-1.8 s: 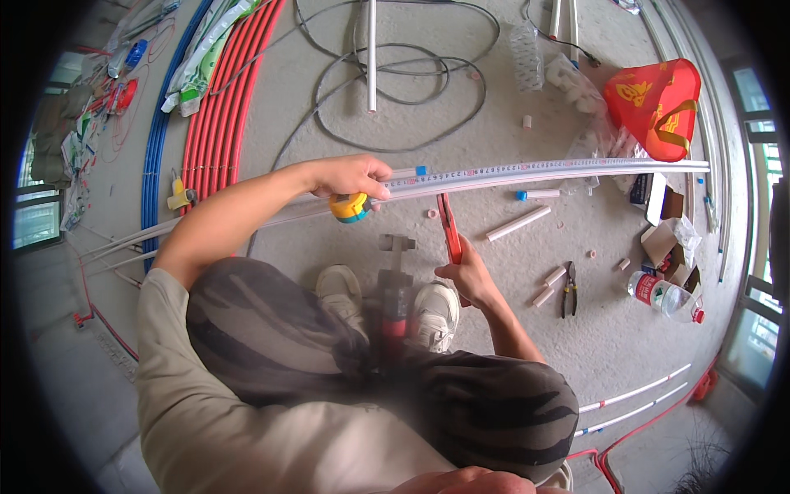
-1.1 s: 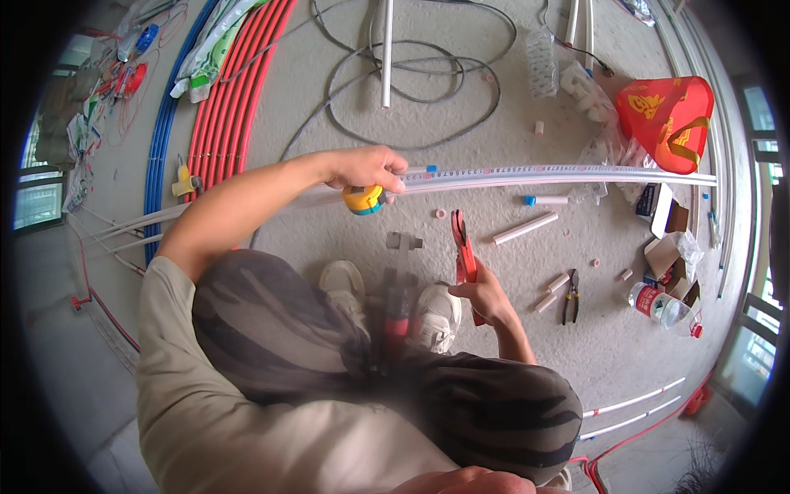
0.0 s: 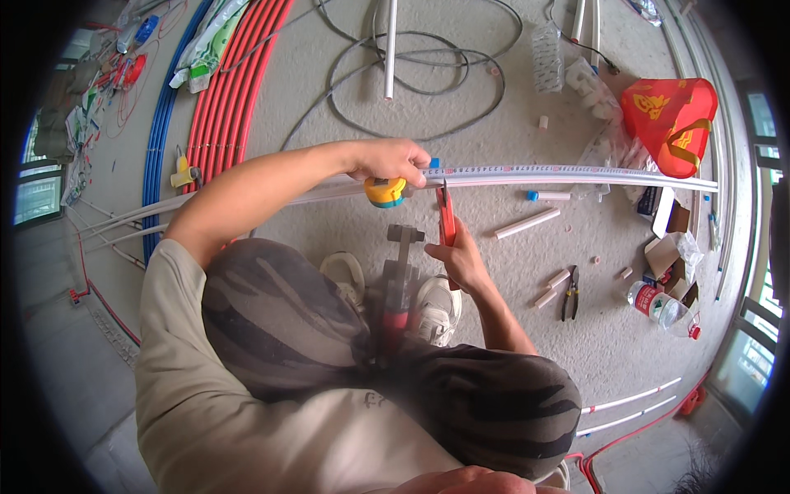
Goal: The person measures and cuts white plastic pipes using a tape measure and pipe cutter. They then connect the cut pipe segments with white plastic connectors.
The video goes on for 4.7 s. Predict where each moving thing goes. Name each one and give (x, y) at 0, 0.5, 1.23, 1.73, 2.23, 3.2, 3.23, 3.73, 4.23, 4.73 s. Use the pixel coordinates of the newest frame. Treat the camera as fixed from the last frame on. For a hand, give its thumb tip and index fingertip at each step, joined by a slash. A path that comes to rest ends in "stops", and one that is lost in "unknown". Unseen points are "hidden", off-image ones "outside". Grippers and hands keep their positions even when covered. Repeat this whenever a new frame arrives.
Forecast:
yellow and teal tape measure: (385, 190) (380, 144) (451, 142) (454, 166) stops
red pipe cutter: (447, 221) (444, 215) (448, 214) (445, 210) (445, 210) (454, 212) (454, 212) (464, 223) (488, 276) (494, 298)
long white plastic pipe: (407, 183) (397, 191) (407, 195) (395, 193) (403, 186) (415, 187) (416, 187) (424, 197) (304, 186) (330, 208)
left hand: (422, 187)/(418, 190) (423, 142)/(412, 122) (452, 152)/(451, 137) (437, 191)/(435, 188) (435, 189)/(434, 186) (442, 192)/(440, 191) (442, 192)/(441, 191) (448, 205)/(448, 195) (374, 191)/(373, 183) (445, 185)/(471, 160)
right hand: (430, 249)/(440, 216) (427, 248)/(439, 216) (430, 254)/(443, 223) (431, 243)/(442, 223) (431, 243)/(440, 229) (440, 240)/(442, 229) (440, 239)/(442, 229) (434, 234)/(447, 246) (469, 297)/(492, 290) (448, 241)/(469, 216)

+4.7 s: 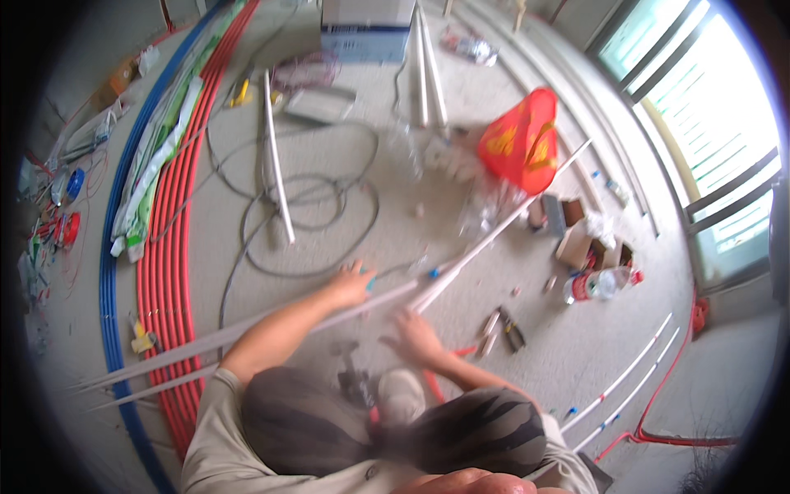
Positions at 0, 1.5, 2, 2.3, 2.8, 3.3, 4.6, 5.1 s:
yellow and teal tape measure: (363, 280) (265, 321) (265, 323) (261, 328) (263, 331) (266, 329) (241, 351) (228, 358)
long white plastic pipe: (278, 346) (268, 345) (259, 345) (259, 339) (260, 326) (264, 322) (344, 323) (341, 324)
left hand: (364, 296)/(377, 268) (283, 305)/(282, 312) (283, 309)/(281, 318) (281, 314)/(277, 322) (284, 317)/(280, 324) (288, 317)/(282, 325) (264, 339)/(259, 352) (253, 352)/(246, 362)
right hand: (382, 339)/(391, 313) (428, 258)/(424, 262) (380, 283)/(377, 297) (382, 277)/(377, 286) (394, 265)/(387, 262) (405, 260)/(398, 259) (545, 214)/(536, 206) (541, 213)/(535, 204)

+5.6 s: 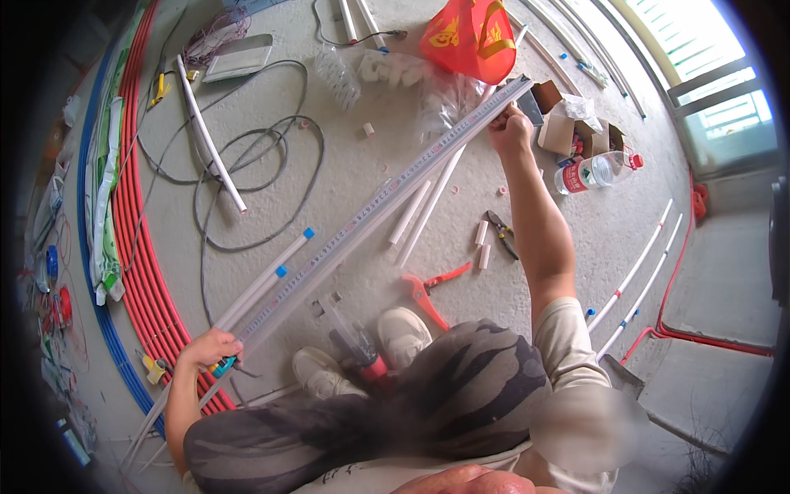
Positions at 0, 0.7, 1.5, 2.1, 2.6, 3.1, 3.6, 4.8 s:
yellow and teal tape measure: (222, 364) (226, 361) (228, 250) (247, 281) (230, 315) (220, 305) (236, 277) (269, 212)
red pipe cutter: (426, 291) (426, 291) (433, 297) (399, 144) (429, 134) (337, 251) (328, 253) (339, 237)
long white plastic pipe: (315, 279) (295, 285) (253, 231) (307, 215) (260, 280) (249, 275) (257, 270) (279, 253)
left hand: (240, 348)/(239, 359) (246, 344)/(246, 352) (260, 223)/(255, 239) (278, 251)/(274, 267) (256, 291)/(256, 302) (246, 282)/(248, 291) (264, 257)/(261, 268) (295, 197)/(277, 175)
right hand: (506, 100)/(505, 99) (513, 97)/(501, 100) (462, 315)/(448, 291) (368, 151)/(370, 156) (403, 133)/(398, 138) (355, 292)/(336, 249) (346, 292)/(322, 244) (352, 276)/(335, 234)

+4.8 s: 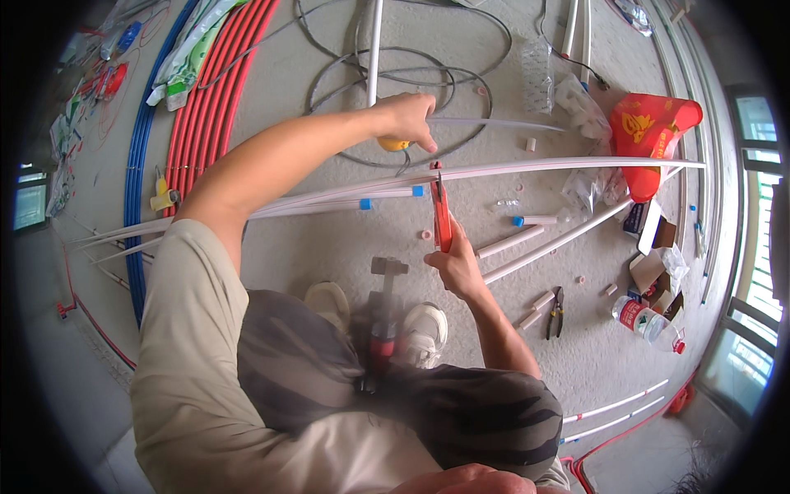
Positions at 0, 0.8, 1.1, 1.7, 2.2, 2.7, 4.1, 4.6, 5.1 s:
yellow and teal tape measure: (394, 141) (404, 124) stops
red pipe cutter: (441, 214) (446, 203) (443, 197) (440, 191) (442, 193) (448, 205) (492, 344) stops
long white plastic pipe: (377, 185) (387, 170) (394, 163) (394, 159) (396, 160) (411, 187) (253, 226) (231, 231) (262, 228)
left hand: (431, 150)/(426, 114) (430, 175)/(430, 176) (428, 170)/(430, 169) (424, 166)/(420, 168) (429, 164)/(421, 165) (427, 191)/(423, 186) (325, 218)/(341, 189) (279, 228)/(279, 205) (306, 197)/(316, 191)
right hand: (429, 259)/(439, 209) (434, 242)/(444, 196) (432, 234)/(439, 194) (426, 228)/(434, 209) (427, 225)/(439, 213) (421, 227)/(432, 237) (502, 324)/(522, 307) (563, 205)/(556, 206) (567, 271)/(566, 269)

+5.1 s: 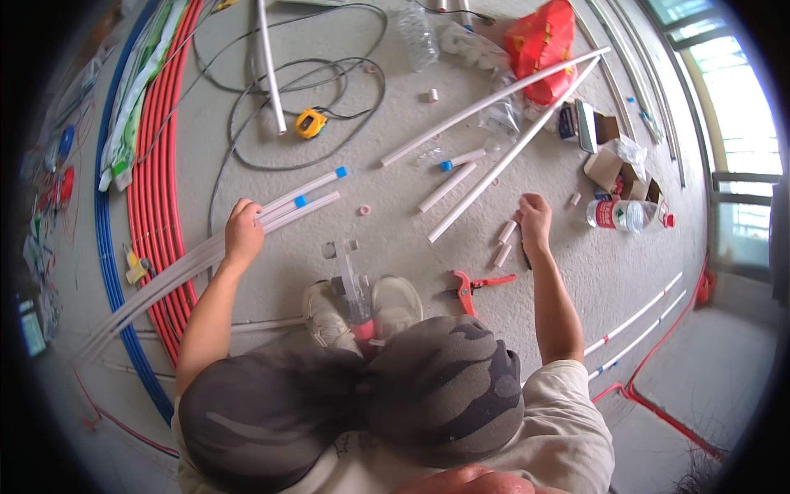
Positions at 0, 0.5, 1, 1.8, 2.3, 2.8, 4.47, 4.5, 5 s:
yellow and teal tape measure: (310, 122) (310, 122) (310, 122) (310, 122) (314, 130) (341, 167) (224, 232) (221, 234) (241, 218)
long white plastic pipe: (216, 259) (216, 259) (216, 259) (236, 235) (227, 245) (226, 220) (257, 202) (257, 202) (280, 188)
left hand: (249, 221)/(255, 212) (279, 214)/(278, 203) (266, 238)/(268, 228) (318, 205)/(316, 194) (319, 144)/(321, 120) (344, 176)/(343, 158) (242, 220)/(238, 227) (240, 223)/(235, 229) (262, 211)/(251, 216)
right hand: (517, 196)/(516, 196) (495, 263)/(502, 262) (510, 255)/(518, 248) (446, 263)/(448, 262) (390, 194)/(381, 187) (361, 169)/(356, 164) (446, 115)/(448, 102) (456, 109)/(459, 97) (486, 250)/(490, 236)

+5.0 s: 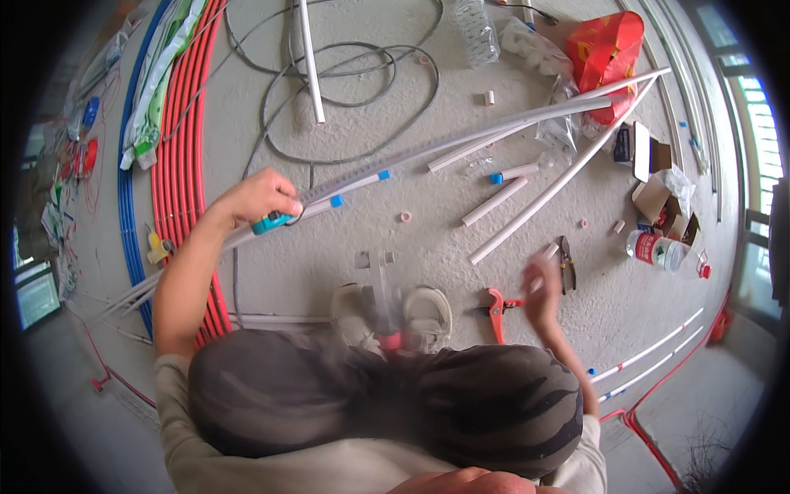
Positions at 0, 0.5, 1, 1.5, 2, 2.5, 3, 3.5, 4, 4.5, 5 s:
yellow and teal tape measure: (272, 221) (296, 194) (321, 191) (324, 209) (317, 212) (293, 200) (298, 200) (338, 140) (348, 129) stops
red pipe cutter: (499, 310) (503, 308) (511, 297) (470, 262) (449, 256) (413, 204) (413, 197) (413, 190) (411, 188) (408, 181) (409, 177)
long white plastic pipe: (315, 198) (340, 175) (345, 202) (339, 209) (323, 215) (305, 194) (312, 196) (315, 197) (325, 187) (328, 185) (334, 180)
left hand: (295, 213)/(283, 217) (320, 183)/(312, 188) (346, 185)/(336, 187) (347, 203)/(336, 204) (343, 207)/(341, 210) (325, 193)/(321, 198) (331, 190)/(321, 194) (373, 127)/(342, 111) (387, 150)/(381, 149) (390, 160)/(392, 159) (392, 154)/(389, 158)
right hand: (526, 270)/(533, 255) (502, 320)/(513, 294) (509, 325)/(513, 308) (463, 296)/(466, 273) (436, 295)/(446, 272) (411, 250)/(415, 206) (411, 233)/(415, 186) (412, 228)/(414, 188) (408, 219)/(413, 190) (405, 216)/(410, 188) (404, 214)/(416, 205)

